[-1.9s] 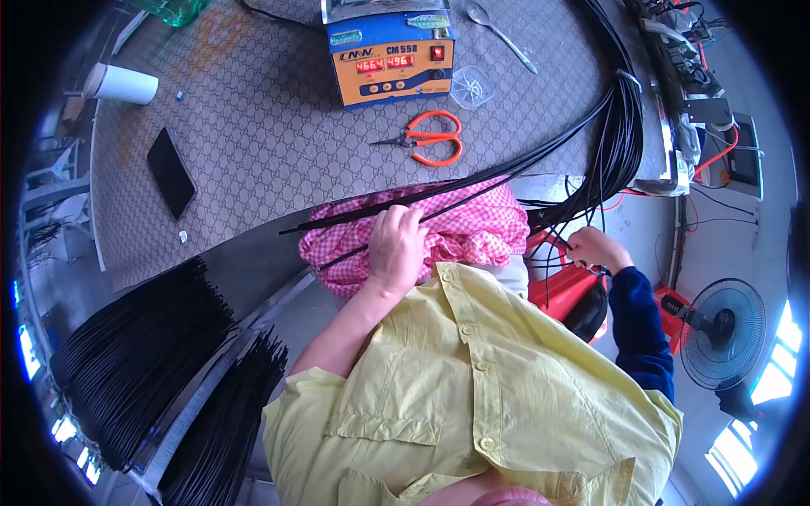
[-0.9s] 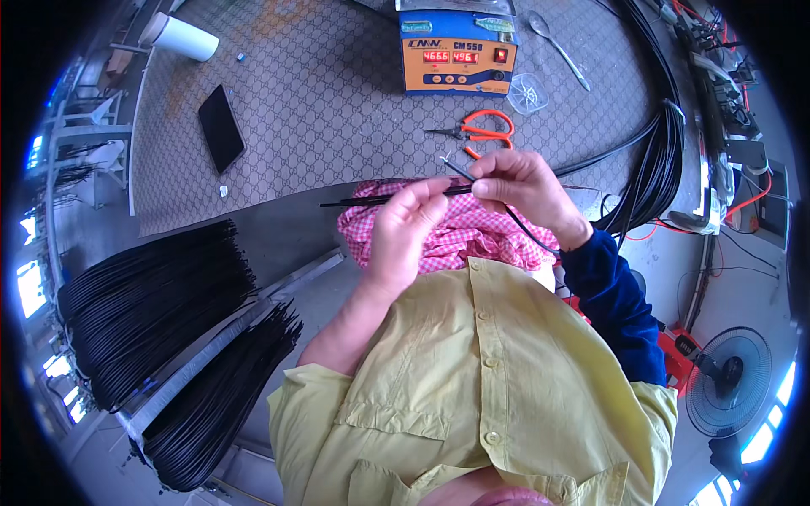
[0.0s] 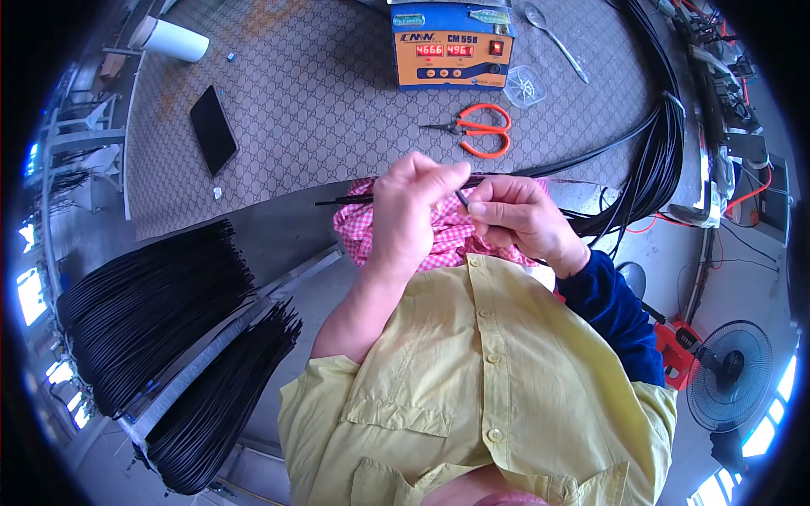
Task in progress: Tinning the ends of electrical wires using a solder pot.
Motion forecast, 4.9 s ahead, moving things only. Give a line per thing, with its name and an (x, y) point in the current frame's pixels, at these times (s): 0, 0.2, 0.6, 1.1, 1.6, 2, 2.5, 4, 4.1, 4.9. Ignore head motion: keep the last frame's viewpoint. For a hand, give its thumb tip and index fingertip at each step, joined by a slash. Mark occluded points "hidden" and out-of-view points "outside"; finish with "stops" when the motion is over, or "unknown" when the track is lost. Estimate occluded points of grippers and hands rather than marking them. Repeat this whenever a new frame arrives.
black cable: (464, 201) (470, 177) (465, 183) (470, 183) (465, 176) (460, 170) (458, 164) stops
left hand: (456, 164)/(448, 178) (411, 135)/(428, 142) (440, 169)/(446, 161) (443, 166)/(457, 155) (444, 172)/(445, 158) (436, 164)/(439, 153) (419, 148)/(440, 151) (431, 153)/(435, 152) (430, 152)/(437, 153) (415, 148)/(434, 165)
right hand: (477, 203)/(474, 210) (488, 187)/(483, 191) (482, 194)/(483, 193) (484, 186)/(467, 197) (478, 191)/(480, 186) (468, 185)/(473, 181) (473, 172)/(470, 181) (471, 169)/(462, 179) stops

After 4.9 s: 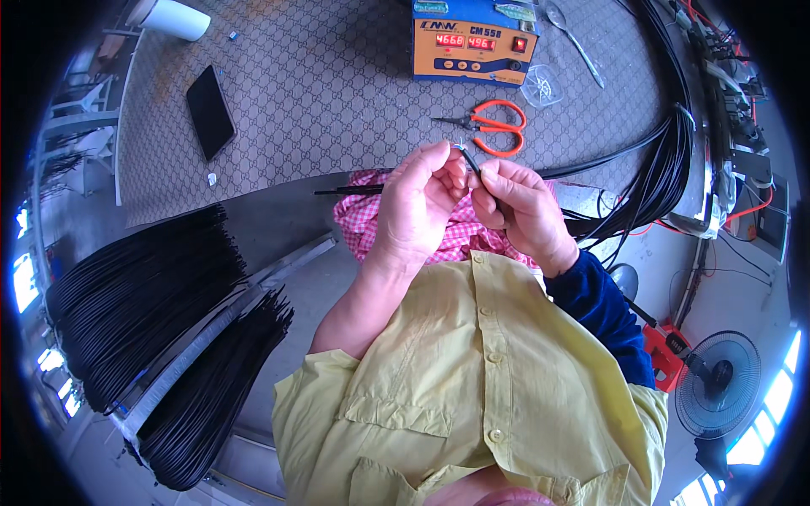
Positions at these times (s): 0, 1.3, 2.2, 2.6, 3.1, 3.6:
black cable: (471, 162) (473, 184) (564, 94) (565, 91) (564, 94) (568, 85)
left hand: (431, 141)/(449, 161) (436, 151)/(457, 170) (439, 166)/(450, 166) unknown
right hand: (491, 167)/(477, 183) (492, 185)/(482, 197) (574, 93)/(576, 98) (577, 97)/(578, 100) (577, 98)/(577, 97) (580, 94)/(579, 89)

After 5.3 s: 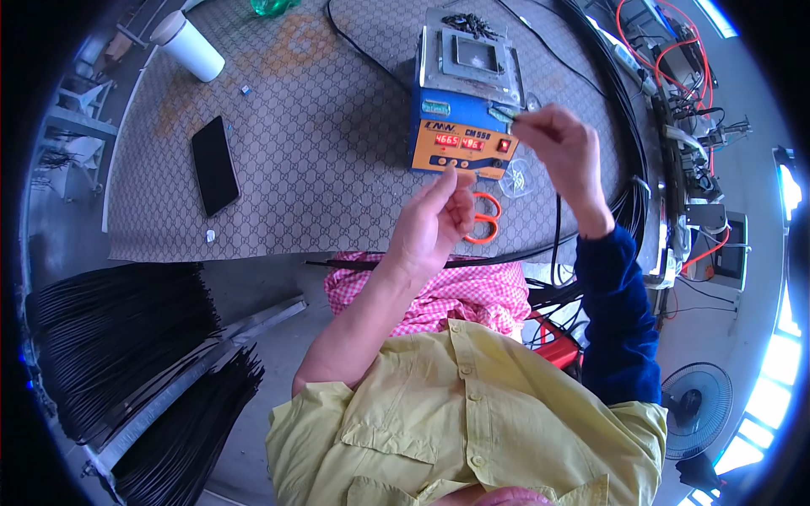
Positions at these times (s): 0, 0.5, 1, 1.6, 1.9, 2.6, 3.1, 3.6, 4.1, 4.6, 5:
black cable: (509, 118) (501, 63) (500, 65) (500, 61) (494, 63) (502, 57) (496, 59) (493, 58) (493, 54) (497, 49) (476, 134)
left hand: (444, 165)/(471, 177) (432, 198)/(447, 203) unknown
right hand: (518, 130)/(519, 126) (508, 65)/(512, 61) (508, 65)/(507, 64) (510, 58)/(507, 60) (505, 61)/(503, 61) (510, 56)/(516, 55) (501, 54)/(509, 53) (498, 51)/(506, 51) (499, 46)/(507, 46) (507, 41)/(511, 45) (490, 143)/(484, 142)

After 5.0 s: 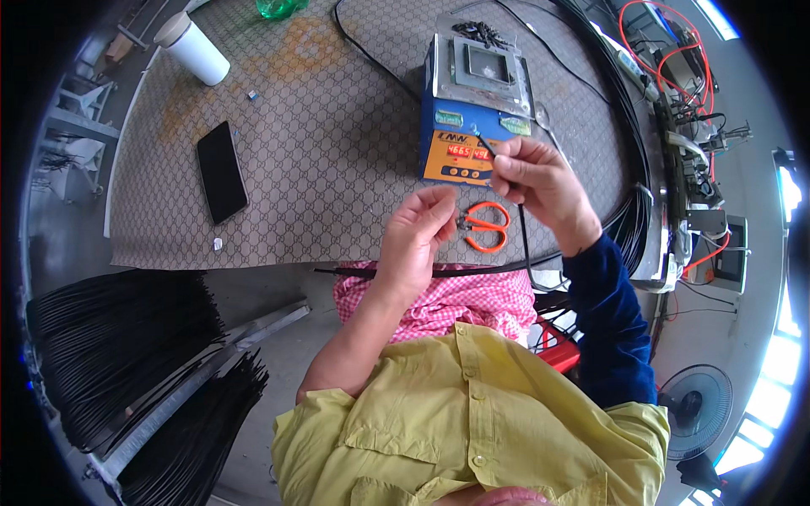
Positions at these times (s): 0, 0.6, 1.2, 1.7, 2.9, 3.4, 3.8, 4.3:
black cable: (489, 148) (470, 203) (465, 218) (464, 222) (461, 234) (459, 232) (500, 164) (510, 75)
left hand: (445, 201)/(453, 192) (441, 202)/(461, 205) (437, 205)/(454, 216) (439, 209)/(455, 213) (452, 234)/(456, 221) (430, 213)/(452, 221) (433, 209)/(451, 206) (423, 224)/(433, 222)
right hand: (502, 157)/(496, 155) (479, 214)/(478, 207) (474, 230)/(473, 224) (466, 231)/(474, 225) (467, 245)/(465, 238) (472, 241)/(470, 240) (513, 176)/(508, 167) (518, 77)/(517, 70)

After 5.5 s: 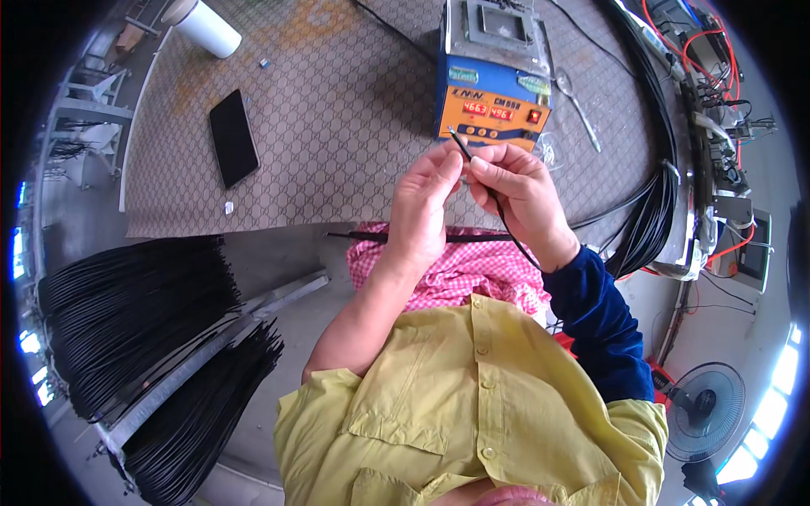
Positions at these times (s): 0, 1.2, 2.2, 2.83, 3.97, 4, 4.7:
black cable: (466, 152) (445, 217) (447, 216) (449, 215) (448, 221) (448, 221) (450, 214)
orange-handled scissors: hidden (500, 212) (494, 216) (493, 217) (497, 203) (498, 201) (478, 194)
left hand: (454, 157)/(466, 145) (430, 186)/(444, 174) (433, 186)/(450, 177) (434, 185)/(453, 175) (442, 192)/(452, 182) (443, 191)/(453, 181) (434, 193)/(449, 178)
right hand: (481, 159)/(479, 160) (481, 224)/(475, 207) (465, 219)/(461, 215) (463, 217)/(470, 220) (479, 182)/(469, 215) (482, 179)/(470, 212) (483, 195)/(477, 177)

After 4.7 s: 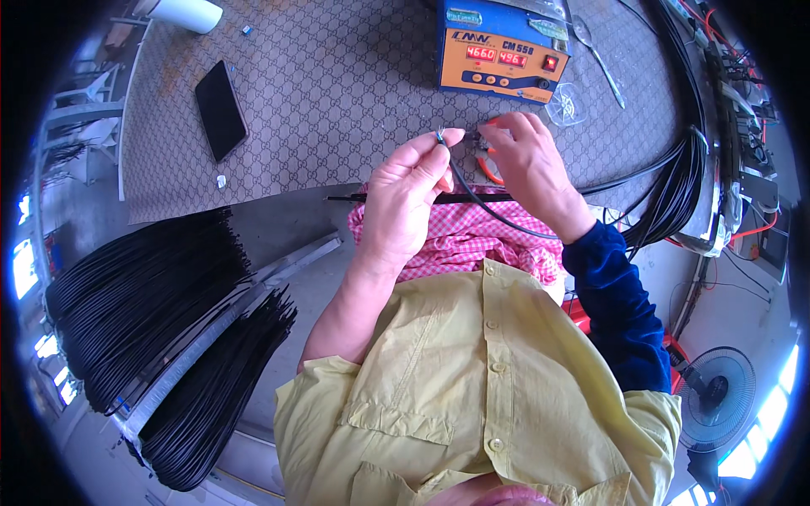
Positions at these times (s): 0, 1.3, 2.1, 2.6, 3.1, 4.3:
black cable: (456, 172) (512, 244) (544, 236) (592, 234) (575, 268) hidden
left hand: (436, 148)/(453, 131) (482, 228)/(513, 226) (511, 226)/(546, 227) (464, 188)/(475, 195) (453, 187)/(454, 199) (454, 282)/(474, 263)
right hand: (495, 150)/(488, 130) (511, 256)/(520, 250) (550, 257)/(550, 255) (589, 250)/(594, 249) (582, 280)/(587, 274) (536, 259)/(521, 281)

